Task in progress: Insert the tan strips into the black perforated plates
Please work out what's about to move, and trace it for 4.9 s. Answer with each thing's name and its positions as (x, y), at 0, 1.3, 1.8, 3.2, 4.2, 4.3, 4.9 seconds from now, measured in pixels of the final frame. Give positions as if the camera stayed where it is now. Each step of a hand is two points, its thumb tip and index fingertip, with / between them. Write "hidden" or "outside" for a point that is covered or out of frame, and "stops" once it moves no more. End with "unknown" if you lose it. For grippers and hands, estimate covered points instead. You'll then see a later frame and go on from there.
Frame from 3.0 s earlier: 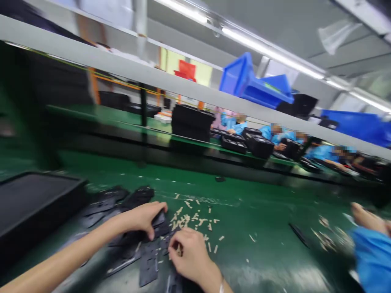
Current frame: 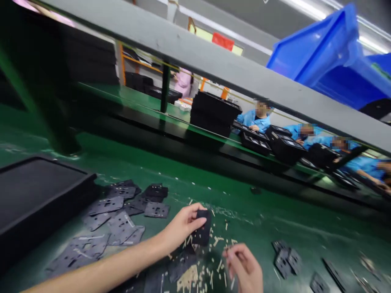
black perforated plate: (202, 227) (202, 243) (203, 243) (202, 244) (200, 244) (203, 243) (208, 248)
left hand: (208, 214)/(203, 216) (206, 246)/(203, 248) (206, 247)/(202, 249) (207, 248)/(201, 249) (203, 248)/(202, 254) (205, 244)/(201, 247) (212, 260)/(207, 249)

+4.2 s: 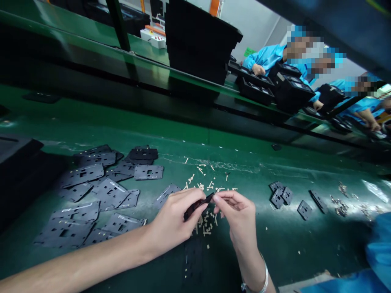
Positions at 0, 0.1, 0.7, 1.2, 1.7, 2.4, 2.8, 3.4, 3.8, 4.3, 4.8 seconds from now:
black perforated plate: (199, 206) (202, 205) (209, 212) (206, 205) (208, 205) (199, 165) (193, 128) (213, 129) stops
small tan-backed strip: hidden hidden hidden hidden hidden hidden hidden (211, 186) (205, 190) (202, 189) (203, 185)
left hand: (205, 203)/(204, 208) (206, 200)/(203, 203) (215, 213)/(209, 204) (209, 215)/(222, 189) (196, 207)/(224, 192) (196, 172)/(204, 156) (198, 133)/(195, 119) (199, 180)/(203, 184) (202, 189)/(204, 197) (197, 190)/(202, 196) (201, 185)/(201, 191)
right hand: (215, 196)/(215, 195) (217, 195)/(216, 189) (217, 206)/(221, 206) (212, 211)/(218, 210) (209, 218)/(216, 215) (236, 184)/(232, 185) (238, 177)/(234, 177) (214, 183)/(214, 187) (207, 188)/(208, 191) (207, 193)/(201, 194) (217, 186)/(213, 187)

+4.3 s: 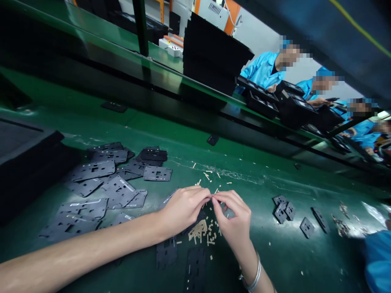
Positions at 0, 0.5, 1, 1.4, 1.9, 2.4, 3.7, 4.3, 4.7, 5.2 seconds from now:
black perforated plate: (114, 107) (114, 107) (114, 107) (114, 107) (114, 107) (114, 107) hidden (179, 132) (224, 204) (218, 202)
small tan-backed strip: (212, 196) (213, 193) (210, 195) (210, 196) (213, 197) (214, 195) hidden hidden (230, 196) (225, 197)
left hand: (207, 197)/(210, 204) (212, 192)/(211, 198) (206, 194)/(209, 203) (204, 196)/(206, 204) (210, 196)/(210, 206) (213, 191)/(210, 199) (168, 118)/(167, 110) (183, 134)/(182, 133) (219, 200)/(210, 195) (214, 202)/(212, 198)
right hand: (217, 201)/(211, 202) (227, 195)/(222, 196) (215, 202)/(210, 200) (215, 203)/(210, 202) (217, 205)/(212, 202) (226, 202)/(219, 200) unknown

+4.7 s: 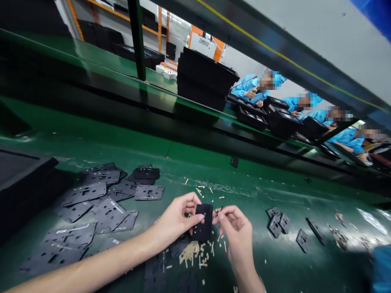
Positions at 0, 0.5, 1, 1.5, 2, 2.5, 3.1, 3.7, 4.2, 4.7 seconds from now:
black perforated plate: (203, 221) (199, 219) (199, 220) (198, 220) (201, 221) (200, 219) (205, 223) (191, 150) (212, 159) (212, 159)
small tan-backed strip: hidden hidden hidden hidden hidden hidden hidden hidden (214, 213) (206, 213)
left hand: (207, 217)/(199, 211) (203, 219)/(200, 215) (204, 220)/(201, 216) (204, 221)/(201, 217) (207, 222)/(201, 216) (212, 237)/(213, 205) (200, 225)/(222, 217) (191, 154)/(197, 140) (199, 196)/(203, 193) (205, 214)/(203, 220)
right hand: (219, 212)/(220, 217) (215, 216)/(217, 219) (213, 215)/(216, 218) (213, 215)/(215, 218) (217, 213)/(216, 214) (213, 222)/(215, 225) (210, 234)/(210, 234) (225, 209)/(222, 211) (217, 212)/(216, 215) (208, 213)/(205, 214)

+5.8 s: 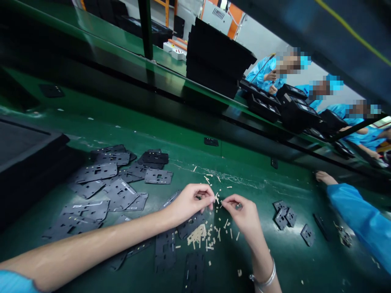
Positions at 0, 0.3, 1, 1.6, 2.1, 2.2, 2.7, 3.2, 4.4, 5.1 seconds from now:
black perforated plate: (155, 157) (155, 157) (155, 157) (155, 157) (155, 157) (155, 157) (155, 157) (155, 157) (215, 211) (215, 212)
small tan-backed strip: (216, 199) (218, 198) (216, 200) (215, 195) (214, 199) (213, 200) (217, 203) (218, 206) (229, 200) (228, 201)
left hand: (217, 198)/(215, 205) (219, 199)/(216, 204) (213, 202)/(216, 208) (213, 193)/(214, 201) (204, 202)/(209, 207) (204, 202)/(209, 208) (216, 202)/(208, 208) (198, 187)/(199, 191) (219, 208)/(212, 205) (217, 208)/(213, 205)
right hand: (224, 201)/(225, 206) (225, 200)/(223, 202) (220, 204)/(216, 205) (222, 205)/(216, 204) (218, 207)/(212, 204) (217, 207)/(212, 205) (223, 208)/(219, 205) (221, 211)/(220, 213) (229, 203)/(229, 207) (228, 203)/(228, 206)

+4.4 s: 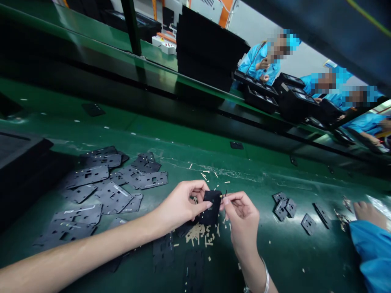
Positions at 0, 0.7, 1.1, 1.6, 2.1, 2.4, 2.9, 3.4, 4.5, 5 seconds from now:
black perforated plate: (210, 208) (209, 208) (209, 209) (208, 208) (213, 212) (214, 216) (210, 206) (209, 156) (197, 136) (197, 136)
left hand: (214, 204)/(208, 201) (212, 204)/(208, 201) (212, 205)/(209, 202) (211, 206)/(209, 205) (216, 207)/(209, 202) (220, 221)/(218, 205) (213, 215)/(227, 190) (198, 161)/(210, 153) (208, 204)/(207, 211) (210, 199)/(210, 209)
right hand: (225, 198)/(226, 202) (224, 199)/(225, 202) (223, 198)/(224, 201) (222, 198)/(223, 201) (224, 201)/(225, 201) (221, 213)/(225, 212) (222, 206)/(224, 211) (232, 193)/(231, 195) (214, 203)/(213, 206) (216, 199)/(216, 200)

